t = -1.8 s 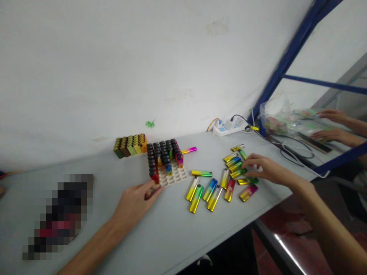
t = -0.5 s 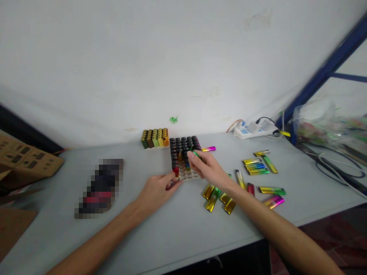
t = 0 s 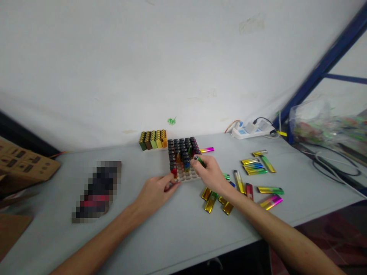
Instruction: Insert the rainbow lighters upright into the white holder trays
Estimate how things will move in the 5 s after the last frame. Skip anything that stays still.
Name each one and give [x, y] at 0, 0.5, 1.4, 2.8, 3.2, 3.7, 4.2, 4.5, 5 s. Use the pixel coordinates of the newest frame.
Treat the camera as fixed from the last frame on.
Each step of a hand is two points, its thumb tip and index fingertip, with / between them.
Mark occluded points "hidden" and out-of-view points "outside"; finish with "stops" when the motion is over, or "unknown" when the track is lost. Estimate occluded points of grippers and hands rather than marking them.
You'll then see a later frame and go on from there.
green-gold lighter: [201, 161] [202, 152] [193, 151] [191, 154] stops
silver-gold lighter: [239, 182] [239, 182] [239, 182] [240, 183] [242, 181] [220, 160] [201, 155] [205, 155] [198, 150]
right hand: [190, 160]/[199, 171] [198, 151]/[197, 155] [191, 151]/[188, 148] [233, 172]/[240, 173] [230, 169]/[237, 169] [212, 153]/[215, 159] [195, 153]/[205, 166] [203, 153]/[210, 164] [195, 152]/[193, 154]

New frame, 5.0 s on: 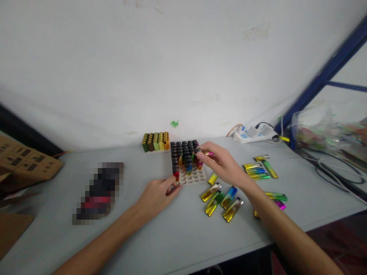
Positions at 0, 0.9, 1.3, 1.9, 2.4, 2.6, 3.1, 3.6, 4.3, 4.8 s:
silver-gold lighter: [201, 153] [181, 165] stops
silver-gold lighter: [210, 192] [210, 192] [210, 192] [210, 192] [210, 192] [210, 192] [210, 189] [219, 159] [209, 161] [209, 158]
right hand: [198, 155]/[197, 157] [179, 163]/[180, 160] [180, 161]/[179, 160] [187, 154]/[186, 155] [213, 188]/[210, 185] [218, 184]/[217, 182] [217, 191]/[216, 190] [215, 154]/[212, 152] [207, 158]/[216, 172] [206, 153]/[205, 161]

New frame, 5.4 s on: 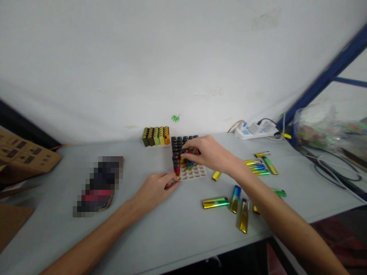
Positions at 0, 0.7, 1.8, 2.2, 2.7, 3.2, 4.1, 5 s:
red-gold lighter: [259, 202] [259, 202] [259, 202] [255, 193] [254, 190] [254, 190] [254, 190] [223, 148]
right hand: [182, 156]/[184, 156] [181, 162]/[181, 162] [262, 185]/[256, 179] [248, 198]/[244, 182] [243, 171]/[241, 173] [237, 171]/[237, 175] [236, 143]/[237, 152] [223, 153]/[221, 156]

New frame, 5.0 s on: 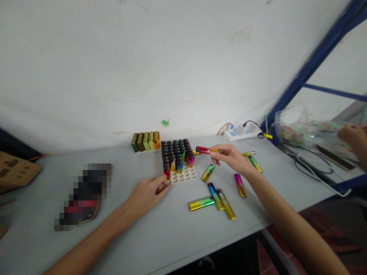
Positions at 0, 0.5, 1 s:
red-gold lighter: [206, 150] [192, 152] [195, 164]
right hand: [210, 155]/[209, 159] [198, 152]/[193, 154] [195, 158]/[190, 161]

